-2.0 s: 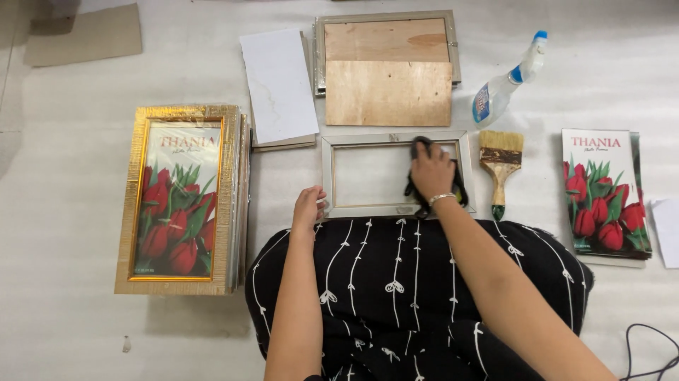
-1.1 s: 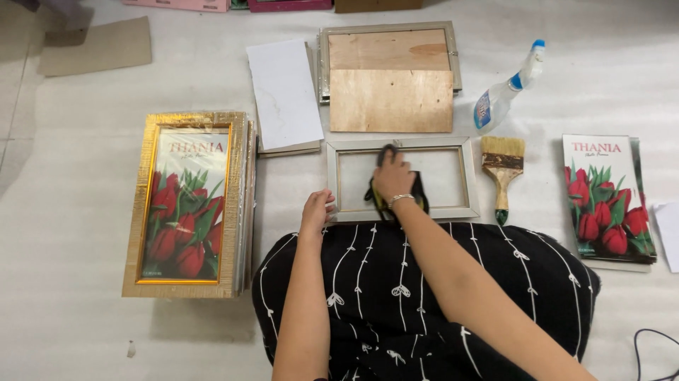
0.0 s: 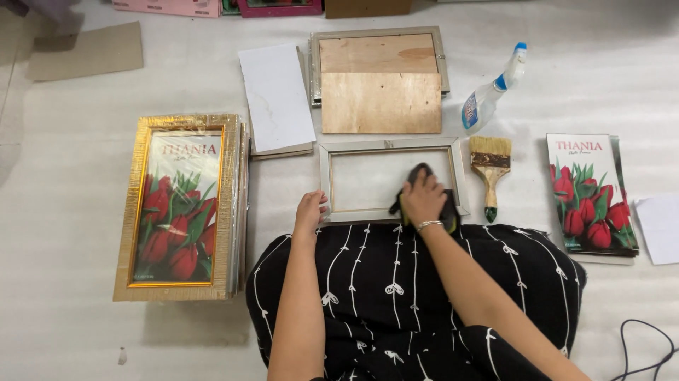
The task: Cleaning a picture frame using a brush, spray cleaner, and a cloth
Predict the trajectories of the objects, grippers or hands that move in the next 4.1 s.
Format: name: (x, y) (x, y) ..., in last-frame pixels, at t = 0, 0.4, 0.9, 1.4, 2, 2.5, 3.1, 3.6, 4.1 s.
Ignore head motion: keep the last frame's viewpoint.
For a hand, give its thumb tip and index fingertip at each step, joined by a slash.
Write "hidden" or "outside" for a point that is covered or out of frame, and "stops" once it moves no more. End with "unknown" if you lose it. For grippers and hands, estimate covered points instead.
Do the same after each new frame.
black and yellow cleaning cloth: (428, 201) (357, 207) (427, 203) (416, 206) (408, 199) (457, 197) (386, 198) (479, 197) (372, 203)
right hand: (406, 184)/(424, 170) (332, 200)/(337, 179) (415, 193)/(418, 183) (391, 204)/(389, 195) (387, 208)/(378, 200) (436, 199)/(423, 195) (363, 207)/(354, 200) (454, 198)/(443, 195) (343, 204)/(337, 193)

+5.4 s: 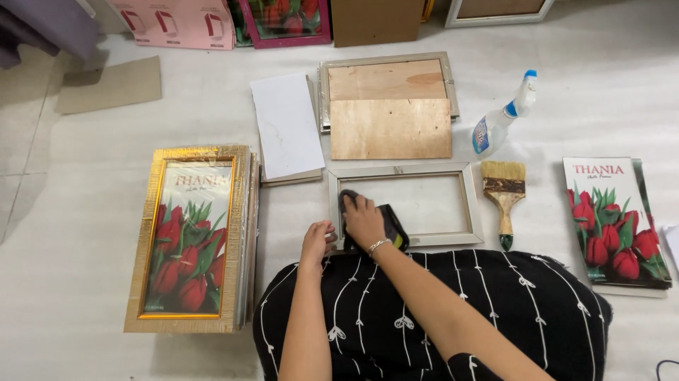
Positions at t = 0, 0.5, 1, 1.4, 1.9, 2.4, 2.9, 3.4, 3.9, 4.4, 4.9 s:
black and yellow cleaning cloth: (372, 224) (463, 214) (366, 223) (393, 211) (458, 211) (459, 253) (459, 214) (453, 229) (431, 226) (425, 209) (393, 236)
right hand: (346, 215)/(347, 196) (450, 197)/(459, 183) (340, 211)/(343, 193) (368, 196)/(366, 181) (446, 186)/(460, 175) (457, 236)/(467, 233) (444, 188)/(454, 177) (430, 224)/(414, 218) (400, 219)/(387, 202) (394, 193)/(388, 179) (359, 241)/(351, 232)

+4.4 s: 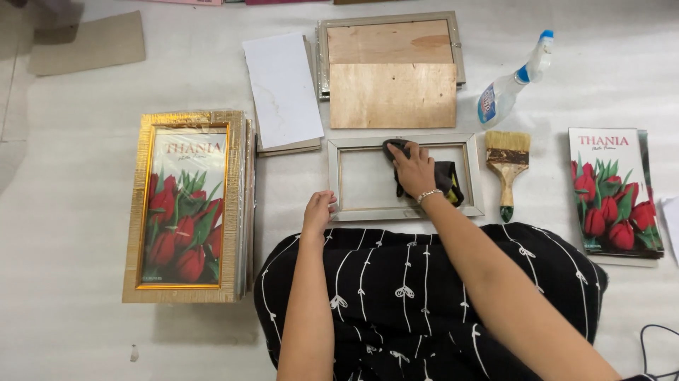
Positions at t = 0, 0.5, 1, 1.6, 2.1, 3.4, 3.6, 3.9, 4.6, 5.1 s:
black and yellow cleaning cloth: (425, 177) (392, 204) (392, 184) (379, 184) (390, 207) (416, 169) (422, 186) (442, 191) (456, 197) (461, 180)
right hand: (394, 160)/(388, 145) (357, 209)/(349, 200) (357, 175)/(349, 161) (345, 170)/(342, 162) (353, 212)/(346, 204) (382, 156)/(375, 147) (386, 184)/(377, 176) (408, 182)/(399, 172) (434, 198)/(420, 189) (434, 171)/(421, 162)

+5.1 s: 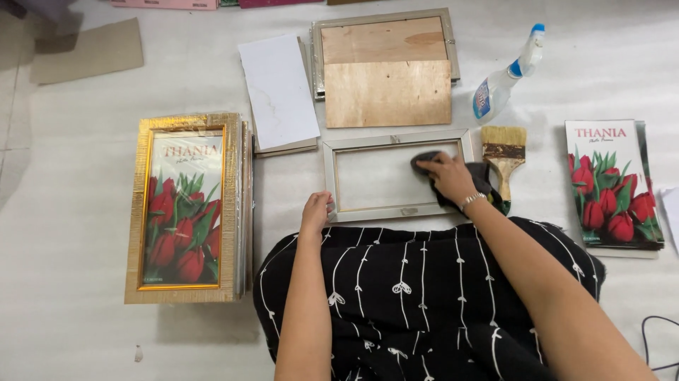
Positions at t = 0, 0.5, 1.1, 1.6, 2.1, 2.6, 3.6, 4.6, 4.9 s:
black and yellow cleaning cloth: (458, 181) (466, 172) (469, 214) (462, 193) (450, 180) (409, 208) (392, 181) (373, 187) (384, 213)
left hand: (326, 195)/(329, 195) (325, 197)/(328, 197) (325, 200)/(328, 199) (334, 210)/(323, 208) (338, 207)/(325, 208) stops
right hand: (430, 173)/(417, 164) (449, 163)/(433, 147) (456, 198)/(452, 186) (443, 185)/(429, 163) (435, 162)/(426, 142) (381, 202)/(363, 197) (368, 162)/(356, 149) (348, 172)/(335, 163) (355, 214)/(345, 211)

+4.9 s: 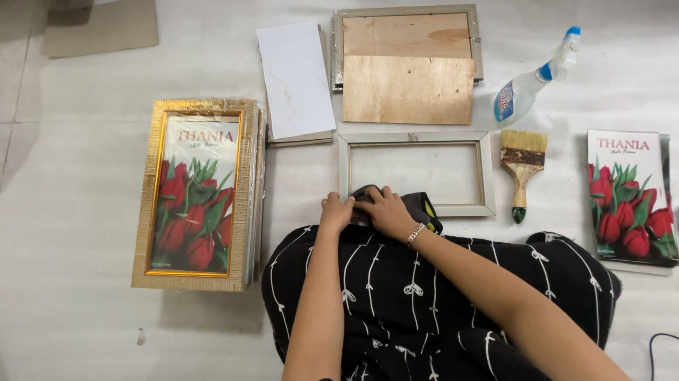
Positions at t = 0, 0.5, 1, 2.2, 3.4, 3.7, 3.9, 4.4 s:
black and yellow cleaning cloth: (399, 210) (385, 175) (456, 184) (386, 199) (382, 209) (431, 210) (472, 213) (410, 211)
right hand: (370, 209)/(359, 206) (361, 158)/(352, 145) (439, 163)/(432, 146) (358, 186)/(353, 167) (349, 200)/(350, 178) (421, 202)/(419, 196) (469, 193)/(474, 184) (377, 202)/(371, 198)

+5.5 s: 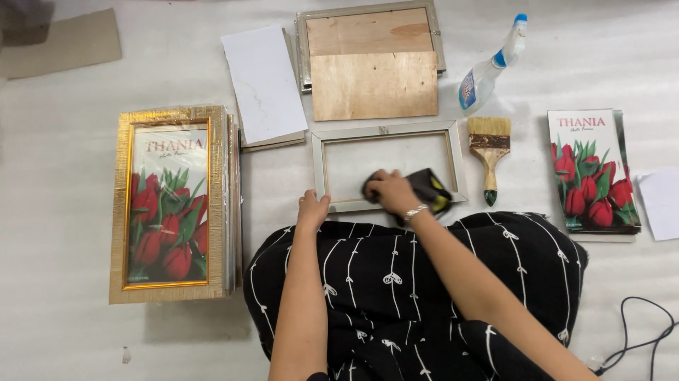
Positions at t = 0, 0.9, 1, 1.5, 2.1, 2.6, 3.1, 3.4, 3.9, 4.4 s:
black and yellow cleaning cloth: (411, 192) (443, 187) (422, 187) (368, 190) (422, 181) (360, 181) (447, 172) (415, 173) (361, 178) (444, 184)
right hand: (378, 194)/(370, 194) (427, 164)/(439, 150) (402, 168)/(411, 152) (344, 179)/(339, 161) (408, 158)/(417, 142) (336, 165)/(332, 148) (437, 146)/(447, 132) (401, 147)/(417, 135) (334, 164)/(331, 148) (437, 158)/(448, 146)

